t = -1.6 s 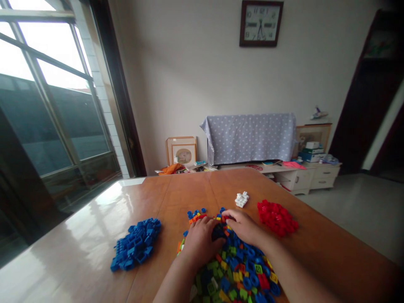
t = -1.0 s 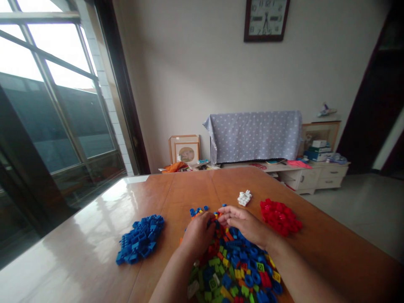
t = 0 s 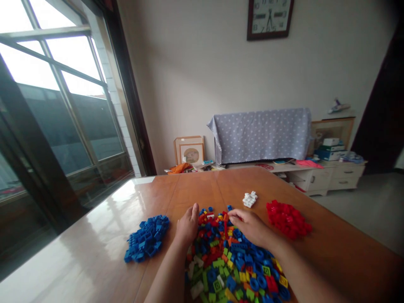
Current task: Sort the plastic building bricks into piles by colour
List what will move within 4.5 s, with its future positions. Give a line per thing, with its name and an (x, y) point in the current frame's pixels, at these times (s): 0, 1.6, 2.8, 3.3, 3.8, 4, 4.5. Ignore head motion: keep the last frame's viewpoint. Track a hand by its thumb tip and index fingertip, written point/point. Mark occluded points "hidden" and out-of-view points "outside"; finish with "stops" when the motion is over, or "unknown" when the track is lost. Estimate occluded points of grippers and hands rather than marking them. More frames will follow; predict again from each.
small bunch of blue bricks: (206, 211) (206, 211) (206, 211) (206, 211) (206, 211) (201, 212) (188, 228)
left hand: (198, 206)/(199, 210) (218, 212)/(227, 208) (163, 211)/(174, 208) stops
right hand: (232, 218)/(228, 217) (231, 218)/(223, 215) (215, 209)/(220, 209) (203, 224)/(204, 226) (203, 207)/(202, 202) (197, 216)/(196, 214) (187, 238)/(190, 244)

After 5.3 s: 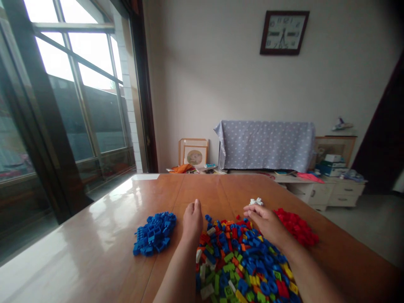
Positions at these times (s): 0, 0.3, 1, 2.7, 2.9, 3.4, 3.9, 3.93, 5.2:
left hand: (201, 202)/(201, 208) (211, 208)/(207, 211) (210, 206)/(211, 216) (229, 214)/(229, 218) (224, 209)/(226, 213) (213, 203)/(216, 209) (208, 232)/(213, 229) (209, 232)/(214, 230) (220, 221)/(217, 220)
right hand: (248, 211)/(243, 211) (256, 211)/(251, 211) (243, 216)/(242, 226) (241, 220)/(234, 226) (242, 218)/(237, 228) (243, 218)/(239, 227) (244, 216)/(243, 227) (244, 216)/(243, 227) (243, 217)/(240, 220)

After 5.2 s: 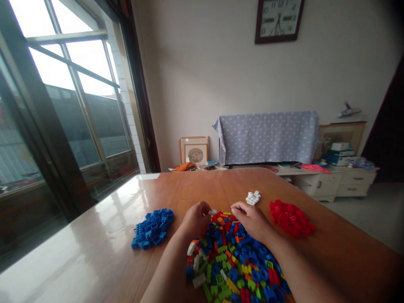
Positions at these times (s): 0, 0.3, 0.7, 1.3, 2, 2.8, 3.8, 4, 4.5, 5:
small white brick: (213, 212) (224, 215) (254, 199) hidden hidden hidden hidden hidden hidden hidden
left hand: (212, 215)/(210, 214) (221, 220)/(224, 216) (213, 206)/(212, 203) (207, 202)/(206, 202) (206, 202)/(205, 204) (231, 240)/(231, 226) (217, 224)/(224, 216) (219, 224)/(226, 217) (214, 214)/(215, 210) (207, 206)/(208, 204)
right hand: (234, 210)/(232, 213) (227, 214)/(225, 216) (253, 198)/(256, 199) (253, 204)/(254, 200) (246, 204)/(243, 202) (229, 218)/(226, 221) (232, 219)/(223, 215) (232, 220)/(222, 214) (230, 223)/(224, 223) (228, 223)/(223, 223)

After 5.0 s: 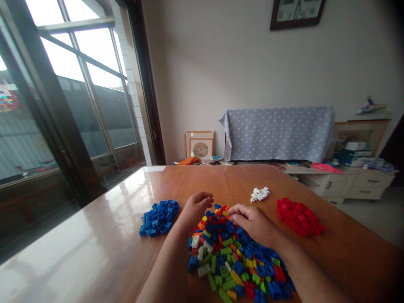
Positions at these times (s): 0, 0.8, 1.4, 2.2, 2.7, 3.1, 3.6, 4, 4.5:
left hand: (213, 199)/(214, 198) (208, 196)/(209, 196) (224, 233)/(226, 213) (216, 230)/(218, 225) (226, 211)/(225, 208) (230, 213)/(228, 212) (233, 213)/(231, 214) (232, 214)/(231, 216) (232, 211)/(230, 209)
right hand: (234, 217)/(228, 217) (222, 236)/(210, 232) (246, 212)/(241, 209) (252, 240)/(248, 239) (239, 210)/(237, 212) (239, 206)/(237, 206) (236, 207)/(235, 206) (234, 204)/(232, 203) (238, 203)/(238, 202)

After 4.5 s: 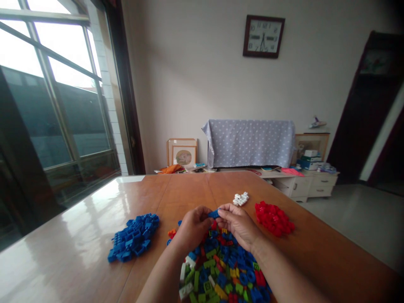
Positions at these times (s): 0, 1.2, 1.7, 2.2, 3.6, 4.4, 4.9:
long light-blue brick: (214, 215) (215, 219) (239, 198) (226, 200) stops
left hand: (215, 220)/(213, 218) (213, 215)/(212, 217) (198, 206)/(198, 208) (197, 207)/(197, 209) (195, 209)/(197, 209) (198, 209)/(199, 210) (202, 216)/(202, 212)
right hand: (221, 211)/(221, 210) (218, 222)/(217, 221) (241, 201)/(241, 205) (228, 201)/(232, 205) (222, 214)/(223, 216) (235, 199)/(237, 204) (243, 218)/(246, 223)

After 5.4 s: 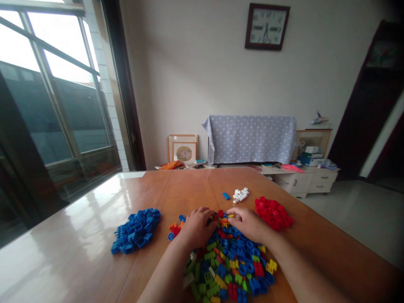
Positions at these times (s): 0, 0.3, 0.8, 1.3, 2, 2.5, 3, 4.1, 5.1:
left hand: (217, 224)/(219, 216) (214, 228)/(218, 227) (211, 228)/(217, 224) (209, 226)/(213, 219) (207, 228)/(212, 221) (205, 223)/(208, 218) (201, 221)/(205, 219) stops
right hand: (230, 220)/(227, 216) (228, 224)/(228, 225) (231, 219)/(232, 226) (232, 223)/(231, 224) (229, 226)/(231, 226) (229, 228)/(229, 227) (230, 227)/(230, 226) (228, 221)/(233, 224) (226, 214)/(231, 218)

